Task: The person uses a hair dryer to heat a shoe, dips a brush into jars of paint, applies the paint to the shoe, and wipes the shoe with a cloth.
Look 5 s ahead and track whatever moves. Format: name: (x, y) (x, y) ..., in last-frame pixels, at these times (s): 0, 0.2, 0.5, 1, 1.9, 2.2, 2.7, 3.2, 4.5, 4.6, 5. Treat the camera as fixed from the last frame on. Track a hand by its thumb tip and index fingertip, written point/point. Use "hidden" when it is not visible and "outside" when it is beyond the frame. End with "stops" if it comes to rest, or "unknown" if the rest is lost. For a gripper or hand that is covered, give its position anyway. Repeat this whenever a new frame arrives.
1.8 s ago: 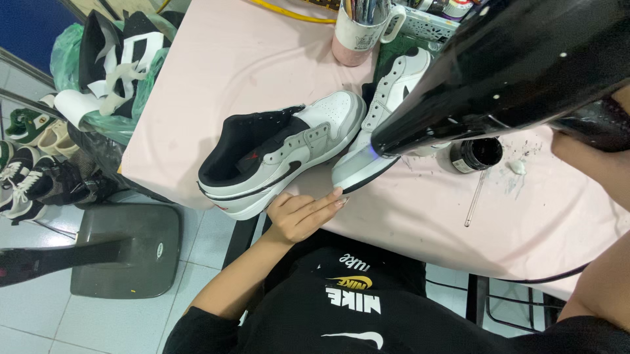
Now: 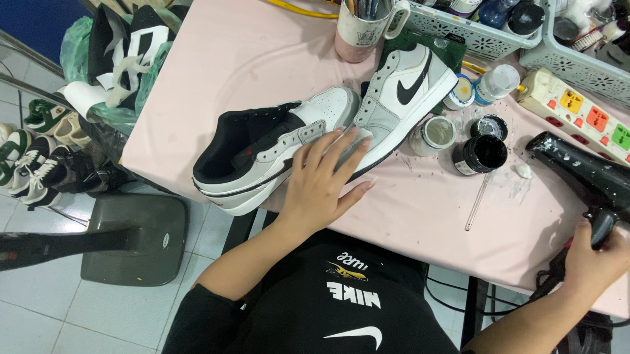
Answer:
grey and white sneaker: (271, 150) (271, 150) (271, 150) (287, 134) (319, 133) (287, 103) (254, 106) stops
grey and white sneaker: (399, 103) (399, 103) (399, 103) (392, 121) (410, 123) (405, 121) (407, 117) (392, 116) (388, 123) stops
jar of grey paint: (433, 136) (433, 136) (433, 136) (433, 136) (433, 136) (433, 136) (433, 136) (433, 136) (445, 145) (453, 148) (464, 135)
thin clear-handled paintbrush: (477, 202) (477, 202) (477, 202) (477, 202) (477, 202) (477, 202) (477, 202) hidden (556, 201) (568, 205) (571, 208)
left hand: (369, 185)/(366, 141) (373, 187)/(373, 144) (300, 160)/(279, 128) (285, 131)/(264, 128) (303, 132)/(284, 132) (277, 109)/(255, 107) (390, 140)/(365, 124) (404, 124)/(379, 132) (437, 167)/(454, 99) (441, 168)/(464, 105) (444, 152)/(475, 107)

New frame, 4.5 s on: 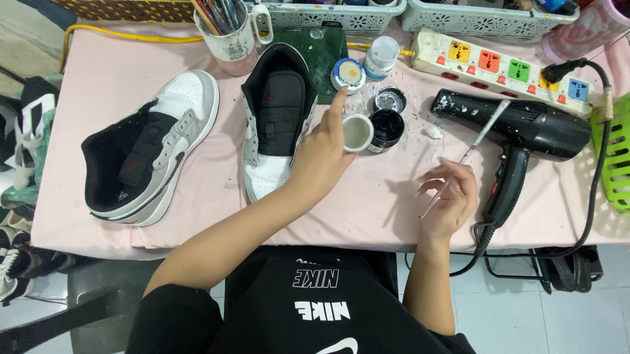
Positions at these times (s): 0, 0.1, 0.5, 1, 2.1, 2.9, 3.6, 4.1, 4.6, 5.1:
jar of grey paint: (354, 133) (358, 135) (356, 121) (351, 54) (355, 41) (356, 45) (366, 46) stops
thin clear-handled paintbrush: (466, 157) (474, 158) (479, 160) (473, 36) (437, 49) (421, 50) (423, 76) (422, 75) (419, 75) (414, 70)
left hand: (355, 155)/(340, 90) (355, 157)/(344, 94) (346, 141)/(348, 94) (348, 88)/(340, 30) (349, 80)/(346, 24) (350, 75)/(358, 22) (351, 73)/(366, 21) (349, 76)/(366, 23) stops
right hand: (450, 181)/(442, 165) (449, 182)/(449, 160) (479, 180)/(480, 170) (468, 30)/(471, 41) (421, 51)/(424, 50) (448, 61)/(464, 52) (403, 84)/(406, 65) (399, 83)/(407, 67) (403, 84)/(406, 65) (400, 83)/(409, 69)

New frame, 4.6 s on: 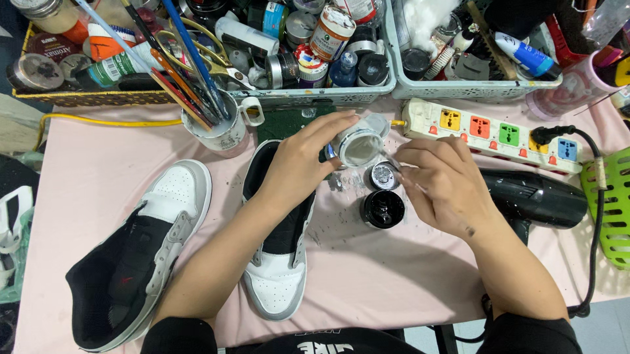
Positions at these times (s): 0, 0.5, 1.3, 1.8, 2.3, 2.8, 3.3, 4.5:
jar of grey paint: (357, 147) (360, 151) (360, 147) (358, 147) (353, 143) (356, 142) (340, 123) (343, 132)
thin clear-handled paintbrush: (418, 187) (413, 185) (408, 194) (417, 199) (455, 162) (414, 188) (433, 120) (407, 134)
left hand: (342, 165)/(355, 118) (345, 167)/(359, 121) (342, 167)/(359, 121) (342, 165)/(354, 119) (347, 159)/(349, 116) (345, 163)/(349, 114) (338, 150)/(330, 101) (342, 154)/(332, 109)
right hand: (399, 180)/(403, 172) (397, 182)/(407, 180) (392, 187)/(398, 181) (397, 183)/(402, 178) (439, 153)/(458, 154) (410, 179)/(412, 174) (421, 119)/(433, 116) (452, 135)/(467, 134)

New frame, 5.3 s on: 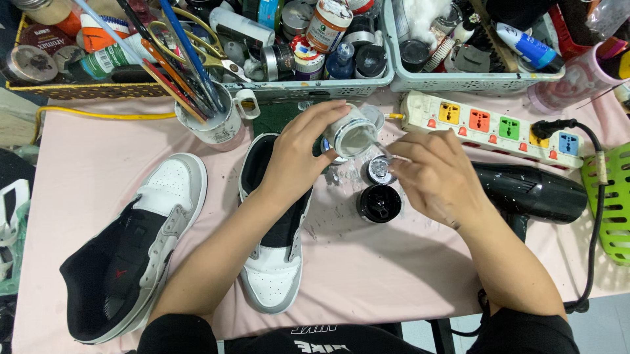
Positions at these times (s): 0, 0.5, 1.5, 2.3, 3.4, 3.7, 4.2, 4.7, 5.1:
jar of grey paint: (351, 136) (354, 138) (289, 203) (283, 212) (279, 207) (278, 204) (184, 131) (217, 137) (217, 136)
thin clear-handled paintbrush: (411, 179) (416, 180) (358, 262) (352, 265) (339, 263) (312, 184) (150, 96) (159, 134) (158, 128)
blue-handled paintbrush: (190, 51) (190, 51) (190, 51) (190, 51) (190, 51) (190, 51) (196, 8) (220, 16) (191, 27)
left hand: (342, 154)/(346, 110) (343, 160)/(348, 111) (296, 225)/(273, 193) (284, 239)/(273, 189) (285, 229)/(265, 180) (288, 221)/(258, 173) (217, 135)/(163, 128) (239, 142)/(191, 140) (240, 142)/(195, 137)
right hand: (392, 172)/(396, 166) (395, 169)/(400, 166) (334, 254)/(336, 263) (334, 262)/(333, 270) (328, 250)/(324, 256) (307, 179)/(315, 174) (210, 38)/(223, 23) outside (200, 26)/(213, 22)

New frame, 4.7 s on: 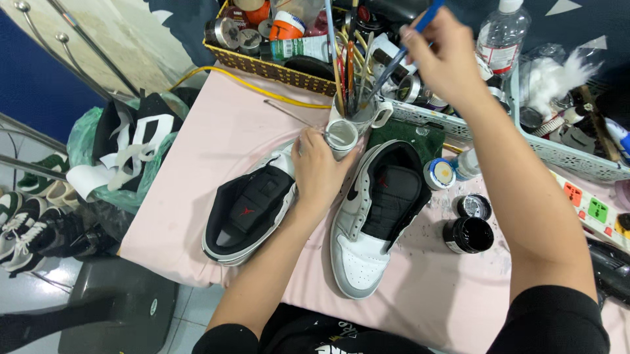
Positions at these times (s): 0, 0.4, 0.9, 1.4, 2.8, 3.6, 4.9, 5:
jar of grey paint: (341, 138) (342, 137) (345, 140) (346, 140) (344, 142) (344, 140) (394, 216) (404, 224)
thin clear-handled paintbrush: (298, 119) (301, 115) (311, 107) (315, 103) (314, 104) (312, 102) (477, 261) (485, 286)
blue-handled paintbrush: (404, 51) (410, 54) (411, 48) (422, 64) (366, 78) stops
black-handled paintbrush: hidden hidden hidden hidden (376, 57) (415, 53) (388, 96) (388, 96)
left hand: (356, 148)/(319, 133) (358, 149)/(325, 131) (358, 153)/(327, 130) (357, 154)/(328, 124) (353, 157)/(327, 131) (354, 153)/(325, 128) (393, 232)/(393, 191) (400, 239)/(402, 201)
right hand: (405, 36)/(413, 35) (406, 56)/(414, 56) (390, 69)/(394, 63) (415, 69)/(416, 70) (372, 58)/(382, 59) (428, 30)/(424, 33) (426, 243)/(447, 235) (433, 263)/(452, 253)

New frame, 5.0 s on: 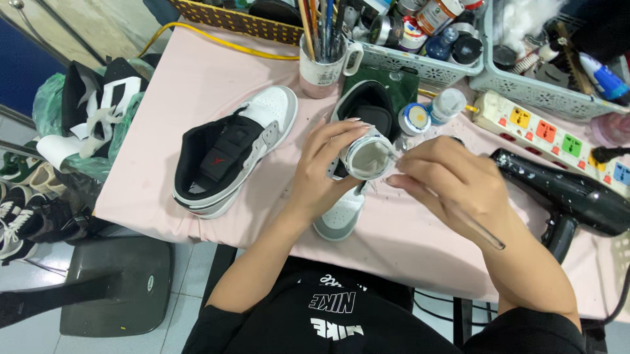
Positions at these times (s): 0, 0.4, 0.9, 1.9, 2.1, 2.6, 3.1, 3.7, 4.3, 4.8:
jar of grey paint: (367, 156) (382, 167) (384, 164) (386, 163) (384, 162) (385, 163) (385, 162) (386, 165) (382, 167) (380, 165)
thin clear-handled paintbrush: (441, 197) (446, 214) (442, 209) (444, 202) (445, 203) (448, 198) (446, 200) (445, 195) (442, 202) (442, 208)
left hand: (366, 174)/(362, 131) (376, 181)/(381, 144) stops
right hand: (392, 185)/(408, 170) (407, 206)/(420, 195) (406, 200)/(418, 188) (407, 197)/(421, 188) (410, 194)/(425, 184) (411, 188)/(424, 184) (409, 190)/(423, 186) (412, 191)/(421, 183) (405, 193)/(419, 189) (406, 196)/(420, 189)

